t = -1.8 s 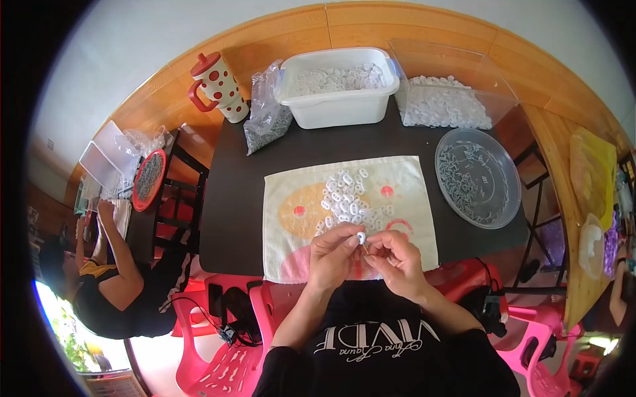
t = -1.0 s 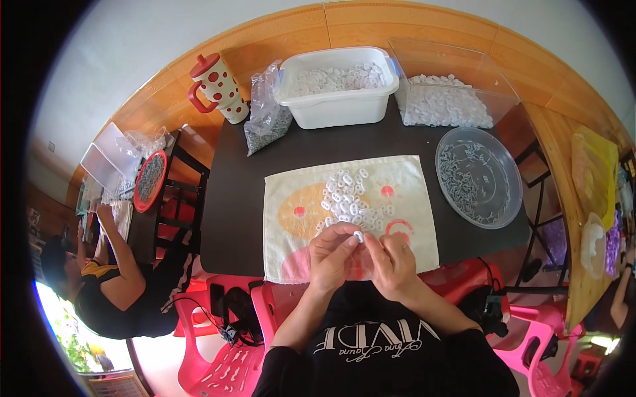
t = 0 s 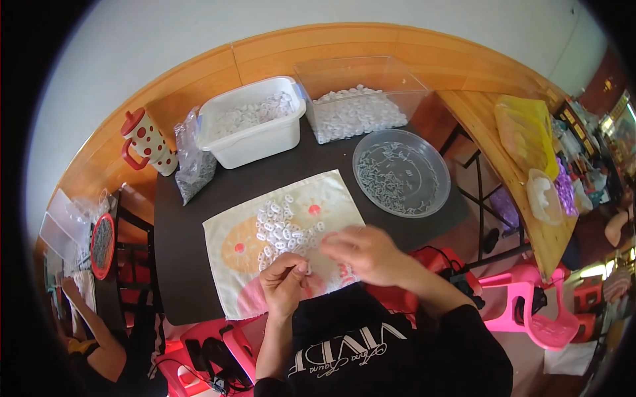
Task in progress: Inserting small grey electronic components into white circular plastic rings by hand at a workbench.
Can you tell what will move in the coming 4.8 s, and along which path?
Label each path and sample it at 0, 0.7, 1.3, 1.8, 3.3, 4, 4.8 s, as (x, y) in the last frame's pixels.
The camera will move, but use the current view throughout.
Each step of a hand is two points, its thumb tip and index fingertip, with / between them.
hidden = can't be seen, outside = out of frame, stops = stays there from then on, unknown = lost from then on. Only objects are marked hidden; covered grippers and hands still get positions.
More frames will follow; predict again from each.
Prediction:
small white plastic insert: (306, 269) (305, 271) (301, 285) hidden (310, 278) stops
left hand: (302, 267)/(306, 262) (294, 263)/(300, 258) (301, 282)/(306, 277) (301, 280)/(302, 271) (299, 277)/(307, 278) (302, 281)/(306, 276) (295, 278)/(298, 276)
right hand: (344, 259)/(323, 247) (311, 259)/(302, 252) (312, 282)/(301, 281) (337, 247)/(325, 236) (318, 273)/(314, 261) (313, 277)/(311, 276) (311, 275)/(306, 273)

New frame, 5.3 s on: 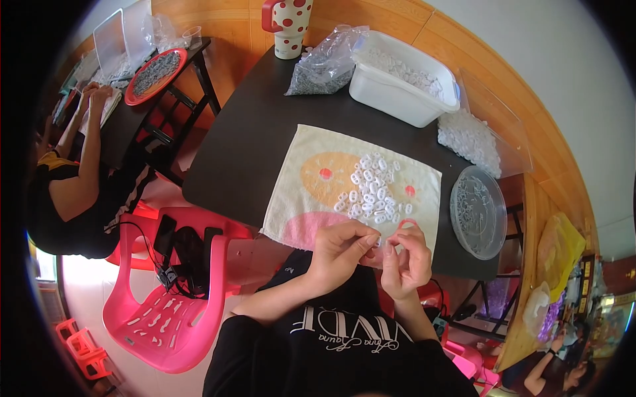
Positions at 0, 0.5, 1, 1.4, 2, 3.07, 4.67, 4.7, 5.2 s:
small white plastic insert: (381, 241) (381, 241) (380, 237) (335, 213) (359, 228) (377, 237) stops
left hand: (372, 237)/(377, 237) (374, 237)/(379, 236) (370, 235)/(377, 234) (325, 213)/(331, 209) (354, 232)/(360, 217) (373, 244)/(381, 229) (374, 249)/(382, 232) (374, 249)/(382, 232) (373, 241)/(381, 237)
right hand: (389, 242)/(398, 236) (387, 238)/(396, 238) (385, 239)/(396, 233) (376, 234)/(374, 224) (389, 230)/(386, 218) (395, 236)/(394, 230) (390, 240)/(390, 232) stops

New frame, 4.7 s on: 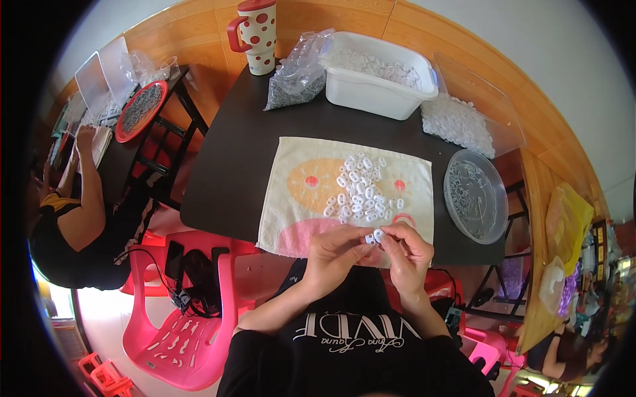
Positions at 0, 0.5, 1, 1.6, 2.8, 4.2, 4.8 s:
left hand: (368, 249)/(373, 231) (366, 241)/(374, 236) (363, 240)/(369, 238) (363, 240)/(368, 236) (369, 246)/(373, 228) (346, 252)/(360, 242) (352, 244)/(360, 237)
right hand: (383, 238)/(382, 230) (382, 238)/(381, 230) (381, 238)/(381, 230) (382, 237)/(381, 230) (380, 245)/(379, 236) (374, 262)/(367, 248) (372, 248)/(369, 243)

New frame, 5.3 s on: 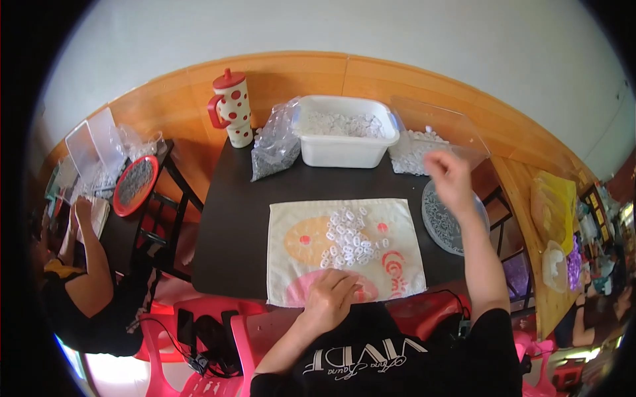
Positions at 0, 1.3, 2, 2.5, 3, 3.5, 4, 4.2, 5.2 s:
small white plastic insert: hidden hidden hidden (358, 265) (367, 253) stops
small grey metal spring: hidden hidden hidden hidden (391, 254) (371, 253) stops
left hand: (354, 286)/(355, 279) (358, 276)/(358, 269) (350, 272)/(356, 263) (352, 267)/(356, 259) (362, 258)/(366, 246) (361, 260)/(365, 248) (361, 261)/(364, 250) stops
right hand: (427, 163)/(426, 161) (366, 226)/(368, 221) (429, 221)/(428, 216) (445, 217)/(443, 214) (397, 252)/(396, 248) (375, 255)/(376, 248) (373, 255)/(376, 249) (376, 256)/(376, 249) (377, 251)/(377, 243)

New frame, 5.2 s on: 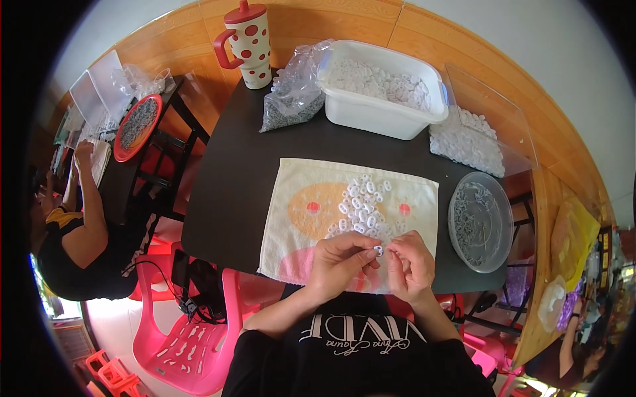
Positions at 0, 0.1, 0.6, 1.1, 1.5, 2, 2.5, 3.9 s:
small white plastic insert: (378, 250) (377, 251) (356, 239) (357, 244) (376, 248) (372, 249) (368, 246) (379, 253)
white oval plastic ring: hidden hidden hidden (387, 238) (390, 247) (394, 249) (396, 250) (387, 255)
left hand: (372, 253)/(378, 246) (372, 254)/(378, 246) (350, 244)/(355, 234) (351, 248)/(355, 237) (369, 253)/(375, 241) (365, 254)/(371, 243) (361, 251)/(367, 240) (372, 259)/(378, 249)
right hand: (390, 248)/(393, 243) (389, 248)/(392, 243) (416, 231)/(417, 224) (393, 239)/(392, 234) (393, 250)/(395, 241) (401, 252)/(402, 244) (411, 250)/(411, 243) (393, 256)/(390, 248)

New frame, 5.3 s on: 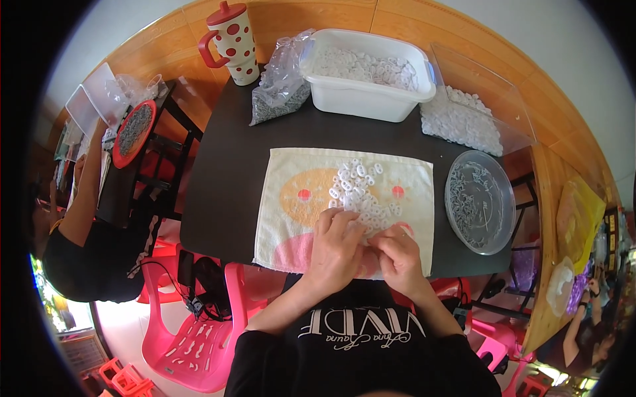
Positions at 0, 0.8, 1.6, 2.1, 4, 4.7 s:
left hand: (355, 244)/(364, 228) (356, 247)/(370, 233) (358, 245)/(365, 235) (358, 245)/(366, 239) (355, 257)/(365, 247) (372, 239)/(375, 225)
right hand: (380, 248)/(372, 239) (371, 256)/(370, 249) (381, 247)/(373, 241) (377, 247)/(373, 242) (384, 215)/(380, 206) (382, 240)/(381, 233)

